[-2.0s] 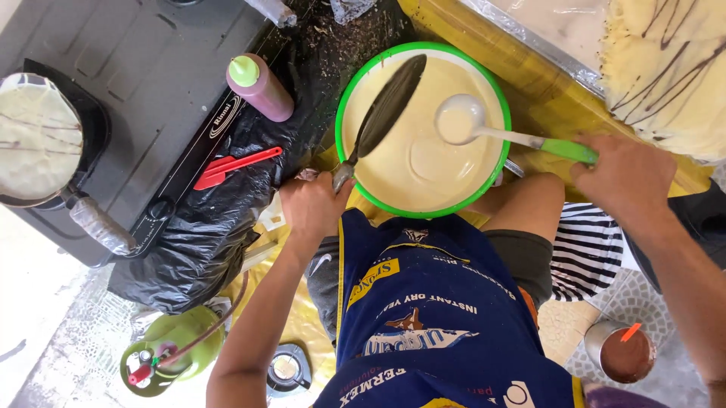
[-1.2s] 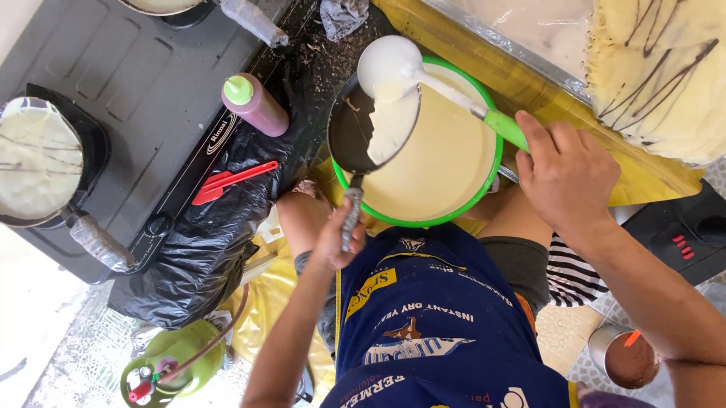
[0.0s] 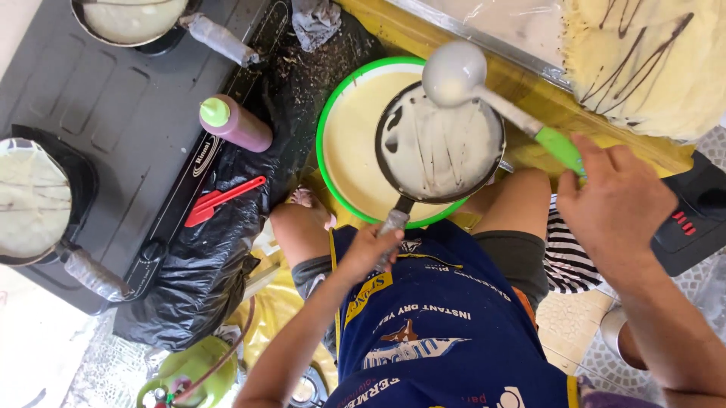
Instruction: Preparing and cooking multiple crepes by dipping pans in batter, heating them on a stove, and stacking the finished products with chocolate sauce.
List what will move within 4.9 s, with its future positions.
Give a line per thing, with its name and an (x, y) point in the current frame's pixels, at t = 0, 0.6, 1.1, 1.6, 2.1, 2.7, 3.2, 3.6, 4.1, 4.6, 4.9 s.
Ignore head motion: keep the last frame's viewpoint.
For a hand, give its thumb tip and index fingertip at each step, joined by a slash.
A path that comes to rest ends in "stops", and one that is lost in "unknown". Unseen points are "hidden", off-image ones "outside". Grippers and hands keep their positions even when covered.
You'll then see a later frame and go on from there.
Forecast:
black crepe pan with wrapped handle: (440, 143) (456, 94) (384, 121) (395, 111) (407, 134) (390, 150) (248, 61) (15, 199) (25, 202) stops
black crepe pan with wrapped handle: (27, 201) (27, 201) (27, 201) (27, 201) (27, 201) (27, 201) outside (93, 105) (513, 52) outside outside
ladle with green handle: (505, 109) (472, 110) (499, 134) (459, 178) (456, 202) (469, 211) stops
left hand: (402, 232)/(399, 242) (420, 216)/(413, 225) (358, 196)/(335, 210) (341, 199)/(316, 211) (350, 199)/(329, 211) (371, 210)/(365, 221) (252, 205)/(263, 213) (92, 246)/(120, 253) (166, 300)/(213, 269) (271, 243)/(300, 245) (318, 218)/(338, 220)
right hand: (579, 172)/(575, 136) (587, 170)/(565, 138) (563, 175)/(562, 156) (496, 207)/(487, 186) (469, 220)/(471, 208) (257, 252)/(246, 242) (8, 291)/(40, 296) (235, 206)/(215, 202) (561, 169)/(533, 149) (668, 99)/(707, 45) (665, 67)/outside

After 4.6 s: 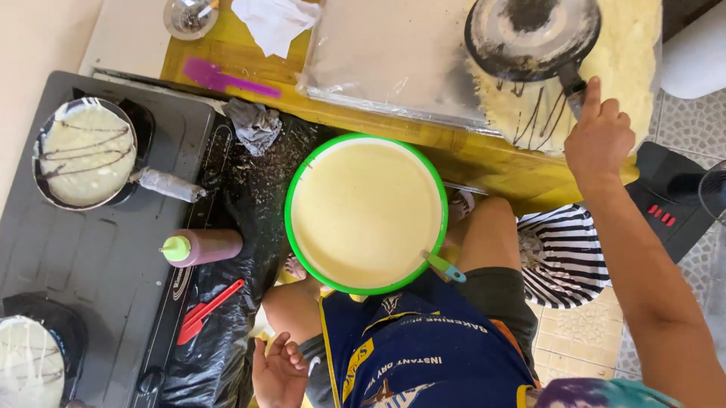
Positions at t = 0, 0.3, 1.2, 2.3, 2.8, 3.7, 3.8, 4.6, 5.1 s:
black crepe pan with wrapped handle: (533, 28) (517, 24) (157, 373) (283, 266) outside (321, 241) (318, 234) (299, 220) (303, 191)
ladle with green handle: (441, 265) (441, 265) (441, 265) (441, 265) (436, 248) (424, 212) (426, 212) (347, 217) (349, 252)
chocolate sauce squeeze bottle with green cap: (204, 247) (204, 247) (200, 240) (369, 223) (201, 255) stops
left hand: (259, 342)/(287, 336) (294, 313)/(315, 307) outside (313, 367)/(318, 380) outside (318, 326)/(309, 346) (316, 320)/(300, 338) (292, 291)/(306, 306) (342, 294)/(352, 298)
right hand: (585, 127)/(600, 77) (563, 113)/(591, 59) (188, 264)/(204, 220) (334, 255)/(343, 199) (207, 290)/(200, 231) (486, 211)/(483, 211) (505, 215)/(491, 208) (444, 220)/(423, 203) (465, 262)/(440, 245)

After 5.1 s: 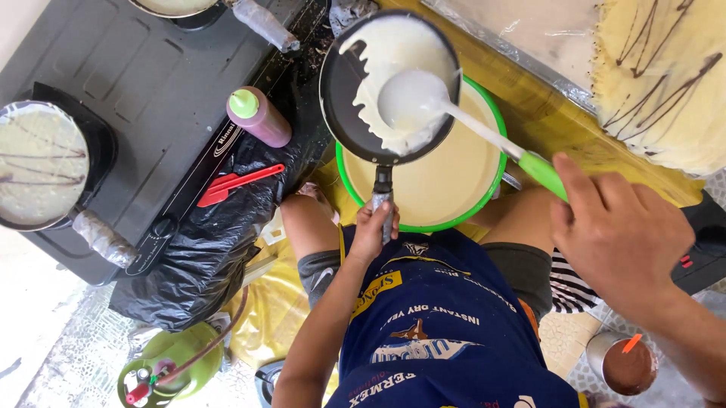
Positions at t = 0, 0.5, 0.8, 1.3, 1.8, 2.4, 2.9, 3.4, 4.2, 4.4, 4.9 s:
black crepe pan with wrapped handle: (389, 87) (440, 152) (468, 150) (487, 127) (499, 108) (437, 124) (438, 129) (381, 104) outside outside outside
black crepe pan with wrapped handle: (176, 6) (176, 6) (176, 6) (176, 6) (176, 6) (176, 6) (176, 6) (176, 6) outside outside outside
ladle with green handle: (476, 126) (494, 143) (498, 141) (546, 105) (521, 142) (491, 183) (471, 207) (490, 220) stops
left hand: (389, 205)/(394, 214) (402, 190)/(396, 213) (416, 219)/(403, 234) (440, 239)/(436, 245) (434, 227)/(427, 234) (370, 205)/(346, 207) (366, 202)/(349, 202) (364, 202)/(352, 206) (258, 25)/(274, 45) (241, 15)/(258, 32) (298, 79)/(358, 88)
right hand: (572, 186)/(556, 160) (549, 194)/(553, 162) (551, 192)/(553, 164) (604, 185)/(601, 147) (599, 196)/(603, 165) (525, 208)/(530, 206) (478, 222)/(488, 225) (447, 130)/(440, 115) outside (555, 110)/(519, 114) (684, 131)/(707, 116)

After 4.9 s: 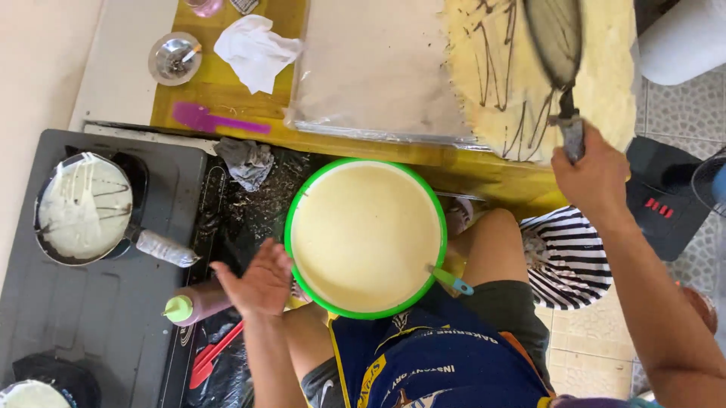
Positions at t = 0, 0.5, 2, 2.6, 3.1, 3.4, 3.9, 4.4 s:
black crepe pan with wrapped handle: (554, 36) (516, 40) (325, 299) (305, 295) outside (237, 324) (329, 268) (318, 254)
ladle with green handle: (448, 279) (448, 279) (448, 279) (448, 279) (439, 263) (434, 253) (425, 236) (428, 237)
chocolate sauce squeeze bottle with green cap: (198, 303) (198, 303) (372, 293) (412, 263) (214, 284) stops
left hand: (212, 264)/(267, 243) (329, 274)/(361, 272) (351, 379)/(357, 392) (337, 385)/(337, 406) outside outside (338, 351)/(331, 377) (323, 332)/(311, 355)
right hand: (558, 152)/(571, 130) (574, 128)/(596, 88) (374, 334)/(354, 288) (386, 304)/(377, 249) (207, 327)/(192, 280) (339, 283)/(339, 260) (460, 230)/(457, 229) (496, 236)/(486, 209)

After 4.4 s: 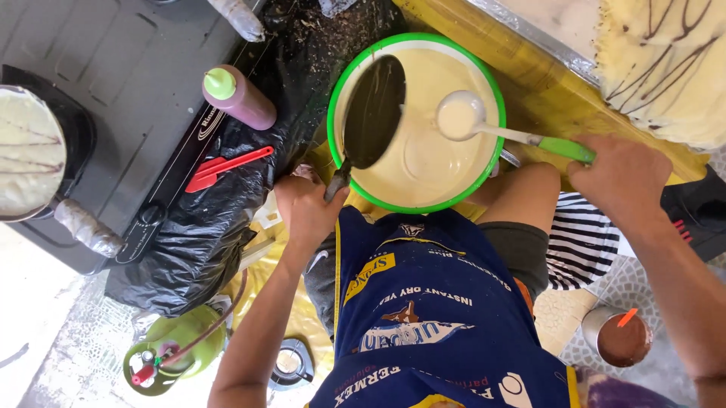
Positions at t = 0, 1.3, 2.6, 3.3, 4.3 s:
black crepe pan with wrapped handle: (374, 112) (410, 71) (409, 113) (407, 133) (414, 122)
ladle with green handle: (508, 134) (461, 126) (515, 134) (479, 186) (482, 208)
left hand: (347, 191)/(327, 207) (389, 172)/(398, 195) (368, 190)/(344, 201) (356, 194)/(336, 211) (363, 208)/(360, 218)
right hand: (575, 161)/(574, 134) (554, 180)/(539, 152) (563, 180)/(564, 157) (502, 203)/(503, 195) (290, 237)/(288, 229)

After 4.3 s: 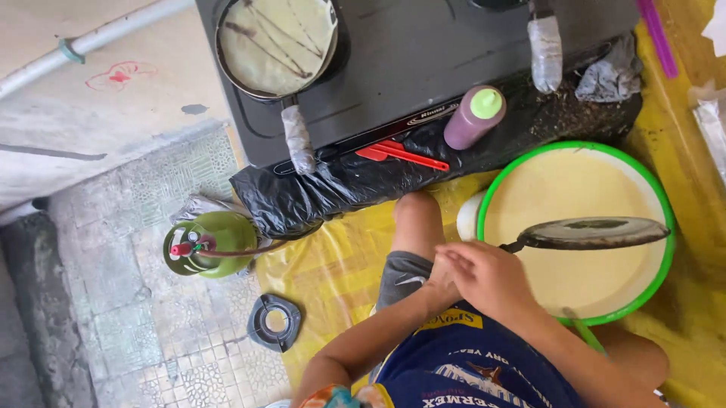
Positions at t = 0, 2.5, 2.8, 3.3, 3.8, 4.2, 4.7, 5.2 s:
black crepe pan with wrapped handle: (278, 40) outside (519, 105) (325, 169) (516, 235) (563, 263) (467, 177) (398, 172)
black crepe pan with wrapped handle: (590, 233) (267, 48) stops
chocolate sauce squeeze bottle with green cap: (474, 118) (474, 118) (471, 117) (466, 116) (579, 296) (663, 320) (611, 188) (466, 114)
left hand: (478, 265)/(471, 272) (446, 280)/(447, 268) (564, 331)/(548, 288) (356, 294)/(348, 299) (454, 311)/(438, 313) (492, 326)/(467, 327) (425, 294)/(412, 302) (389, 303)/(383, 304)
right hand: (442, 260)/(441, 250) outside (587, 290)/(535, 299) (432, 133)/(491, 101) (555, 310)/(568, 263) (613, 332)/(651, 302) (578, 204)/(633, 157) (480, 180)/(508, 154)

